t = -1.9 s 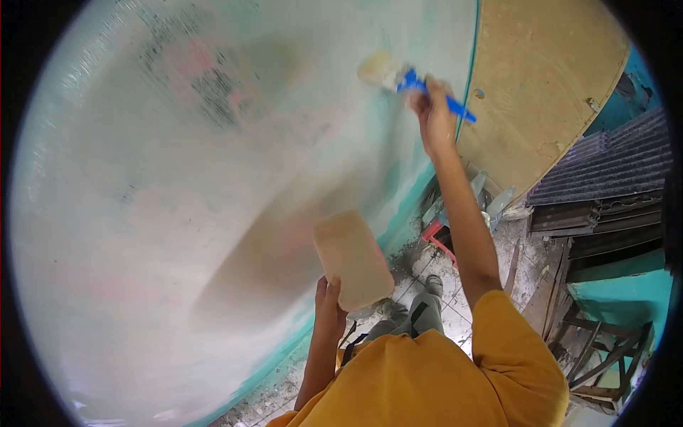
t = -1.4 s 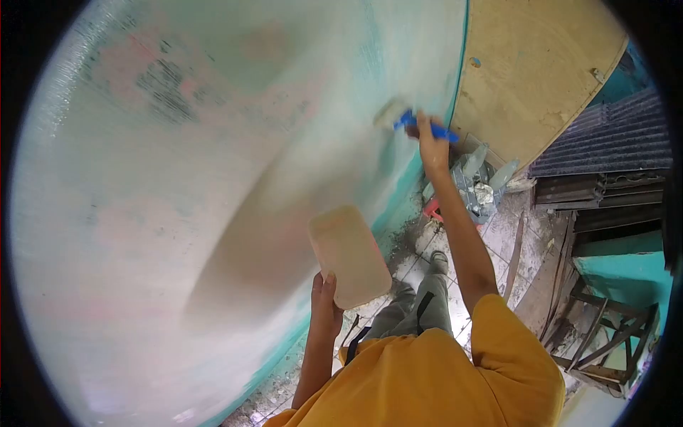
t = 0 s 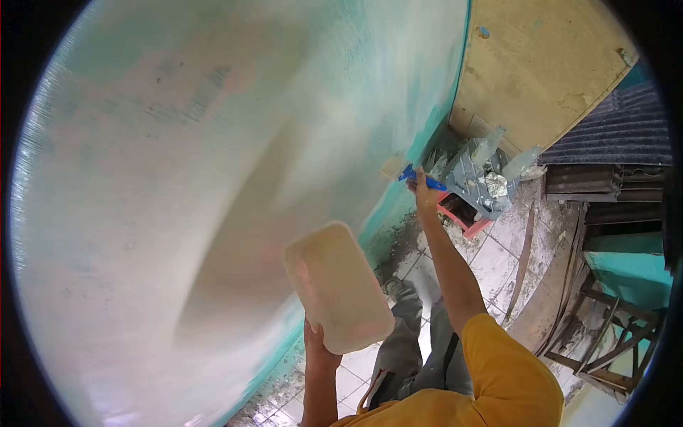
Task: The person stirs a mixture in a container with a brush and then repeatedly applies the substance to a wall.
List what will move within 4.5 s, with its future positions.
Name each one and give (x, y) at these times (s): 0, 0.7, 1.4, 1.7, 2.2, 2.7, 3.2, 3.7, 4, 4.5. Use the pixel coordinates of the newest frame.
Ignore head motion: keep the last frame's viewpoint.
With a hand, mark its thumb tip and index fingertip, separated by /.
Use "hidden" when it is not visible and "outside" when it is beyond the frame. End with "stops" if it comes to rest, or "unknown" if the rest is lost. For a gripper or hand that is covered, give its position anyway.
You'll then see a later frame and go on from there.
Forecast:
paintbrush with blue handle: (410, 173) (408, 180) (396, 179) (394, 177) (388, 191) (369, 153) (381, 208) (377, 206) (374, 208) (377, 214)
pink rectangular plastic container: (338, 288) (349, 318) (338, 325) (334, 327) (331, 334) (331, 337) (328, 342) (330, 351) (337, 355) (329, 360)
left hand: (325, 319)/(322, 296) (364, 341)/(343, 326) unknown
right hand: (419, 167)/(413, 170) (419, 181)/(415, 179) (412, 183)/(406, 180) (408, 177)/(403, 178) (404, 194)/(398, 191) (410, 167)/(393, 160) (394, 209)/(387, 211) (392, 212)/(387, 208) (388, 210)/(384, 207) (391, 218)/(387, 213)

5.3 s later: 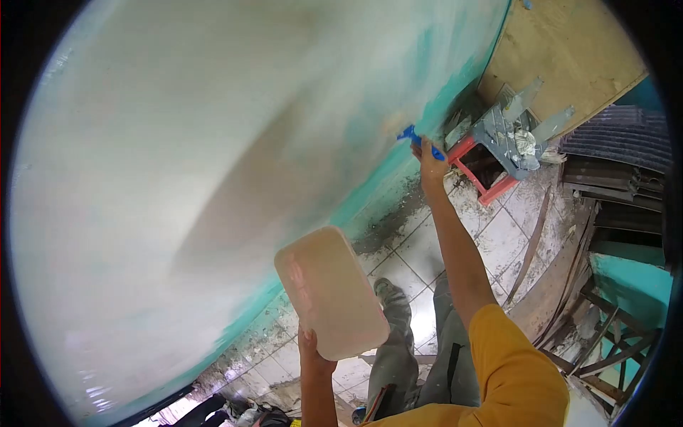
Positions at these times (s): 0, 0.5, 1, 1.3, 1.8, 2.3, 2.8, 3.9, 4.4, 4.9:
paintbrush with blue handle: (412, 135) (430, 57) (425, 107) (434, 57) (407, 100) (400, 150) (384, 80) (379, 176) (342, 145) (370, 193)
pink rectangular plastic container: (331, 292) (336, 291) (336, 282) (342, 277) (332, 286) (316, 298) (314, 301) (294, 311) (293, 313) (299, 318)
left hand: (314, 325)/(317, 301) (312, 327)/(319, 299) (311, 320)/(318, 291) (318, 316)/(324, 285) (305, 327)/(314, 296) (291, 336)/(300, 305) (288, 340)/(303, 308) (272, 346)/(285, 320) (269, 344)/(283, 319) (276, 350)/(287, 327)
right hand: (426, 136)/(421, 135) (460, 75)/(447, 70) (439, 108)/(432, 109) (465, 74)/(452, 67) (425, 103)/(418, 104) (413, 151)/(407, 151) (426, 101)/(410, 92) (391, 182)/(386, 179) (372, 167)/(365, 155) (379, 195)/(377, 193)

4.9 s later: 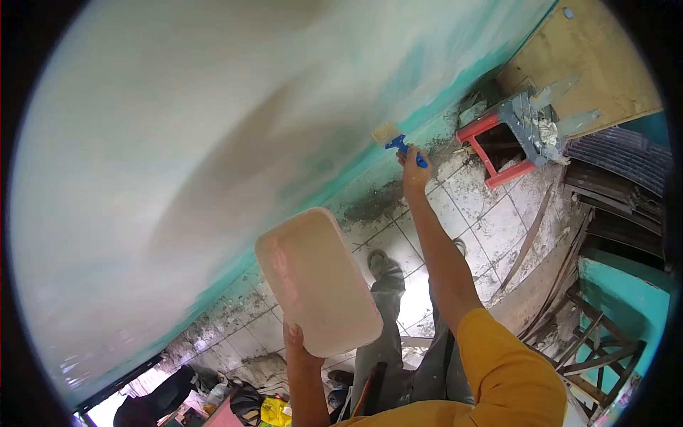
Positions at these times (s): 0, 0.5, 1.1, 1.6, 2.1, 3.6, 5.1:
paintbrush with blue handle: (400, 144) (402, 84) (382, 112) (369, 169) (355, 141) (336, 168) (327, 203)
pink rectangular plastic container: (318, 282) (305, 291) (284, 306) (264, 306) (251, 300) (243, 324) (229, 337)
left hand: (287, 327)/(297, 295) (275, 339)/(286, 303) (261, 355)/(268, 320) (241, 347)/(251, 316) (222, 333)/(236, 307) (222, 356)/(232, 332) (211, 367)/(218, 345)
right hand: (412, 147)/(406, 146) (433, 110)/(421, 100) (411, 128)/(400, 122) (382, 172)/(377, 170) (384, 165)/(376, 153) (358, 181)/(354, 175) (339, 209)/(338, 205)

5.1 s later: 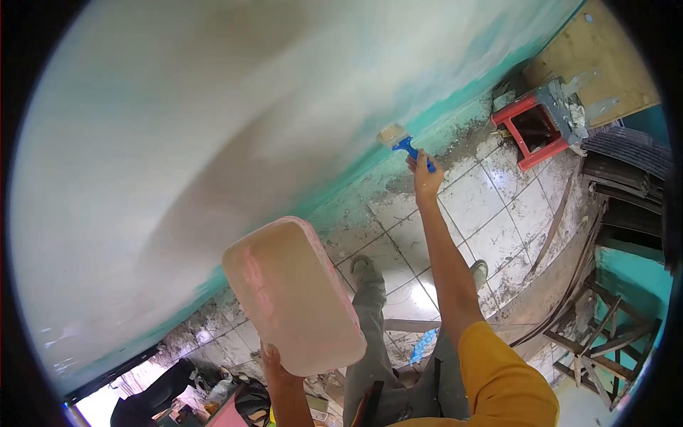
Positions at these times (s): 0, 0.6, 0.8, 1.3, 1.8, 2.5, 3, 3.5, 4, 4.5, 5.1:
paintbrush with blue handle: (406, 145) (394, 136) (392, 157) (388, 116) (367, 159) (364, 180) (439, 210) hidden hidden hidden hidden
pink rectangular plastic container: (293, 296) (278, 286) (271, 288) (271, 299) (264, 302) (268, 307) (270, 308) (161, 402) outside hidden hidden
left hand: (264, 344)/(271, 312) (242, 335)/(256, 301) (240, 331)/(251, 303) (241, 344)/(248, 312) (234, 348)/(245, 317) (239, 349)/(251, 322) (231, 358)/(248, 310) outside/(170, 349) unknown
right hand: (421, 150)/(415, 150) (416, 153)/(405, 147) (407, 163)/(401, 163) (422, 143)/(407, 134) (385, 167)/(380, 166) (377, 188)/(373, 186) (487, 216)/(467, 212) unknown

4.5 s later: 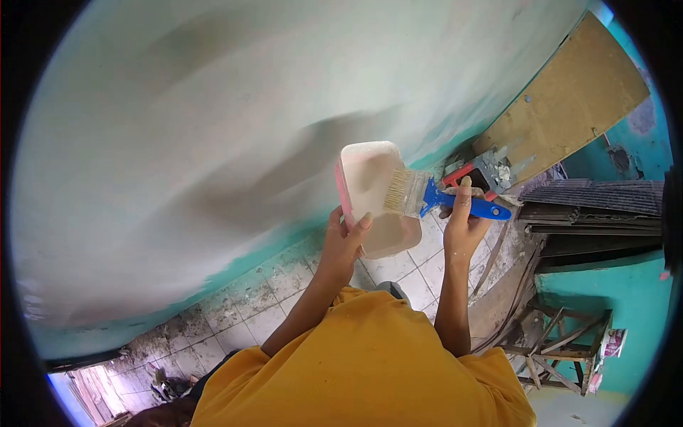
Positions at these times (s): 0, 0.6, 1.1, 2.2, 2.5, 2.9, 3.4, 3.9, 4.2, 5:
paintbrush with blue handle: (440, 197) (478, 182) (477, 116) hidden hidden (417, 59) outside hidden (440, 53) (453, 44)
pink rectangular plastic container: (378, 200) (409, 202) (412, 192) (343, 198) (358, 198) (399, 199) (403, 191) (389, 189) (374, 200) (377, 203)
left hand: (367, 217)/(355, 206) (404, 220)/(380, 206) (407, 213)/(386, 204) (328, 223)/(319, 210) (346, 225)/(333, 211) (397, 225)/(379, 212) (402, 217)/(380, 207) (384, 216)/(365, 204) (364, 226)/(354, 213) (366, 228)/(355, 216)
right hand: (464, 183)/(453, 192) (505, 176)/(491, 181) (487, 126)/(485, 118) unknown

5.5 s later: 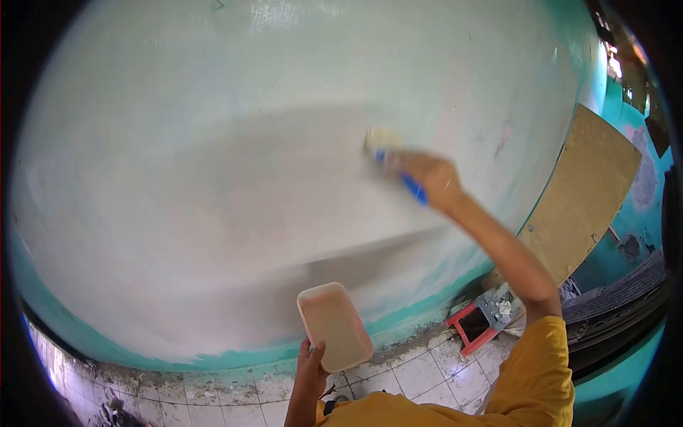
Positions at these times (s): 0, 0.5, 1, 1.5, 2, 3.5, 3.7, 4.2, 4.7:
paintbrush with blue handle: (392, 163) (399, 68) (370, 209) (366, 245) (389, 169) (391, 317) (404, 310) (430, 290) (407, 268)
pink rectangular plastic container: (335, 327) (328, 327) (326, 324) (322, 329) (321, 329) (336, 321) (342, 323) (368, 328) (354, 333)
left hand: (318, 341)/(321, 334) (313, 343)/(316, 335) (311, 339)/(311, 332) (307, 344)/(308, 335) (307, 343)/(308, 335) (333, 342)/(315, 331) (342, 343)/(321, 331) (372, 347)/(346, 335) (354, 351)/(336, 346)
right hand: (407, 174)/(394, 163) (400, 78)/(400, 66) (382, 215)/(372, 206) (371, 249)/(363, 242) (391, 174)/(391, 162) (391, 310)/(390, 312) (407, 302)/(405, 303) (437, 281)/(433, 285) (412, 266)/(409, 261)

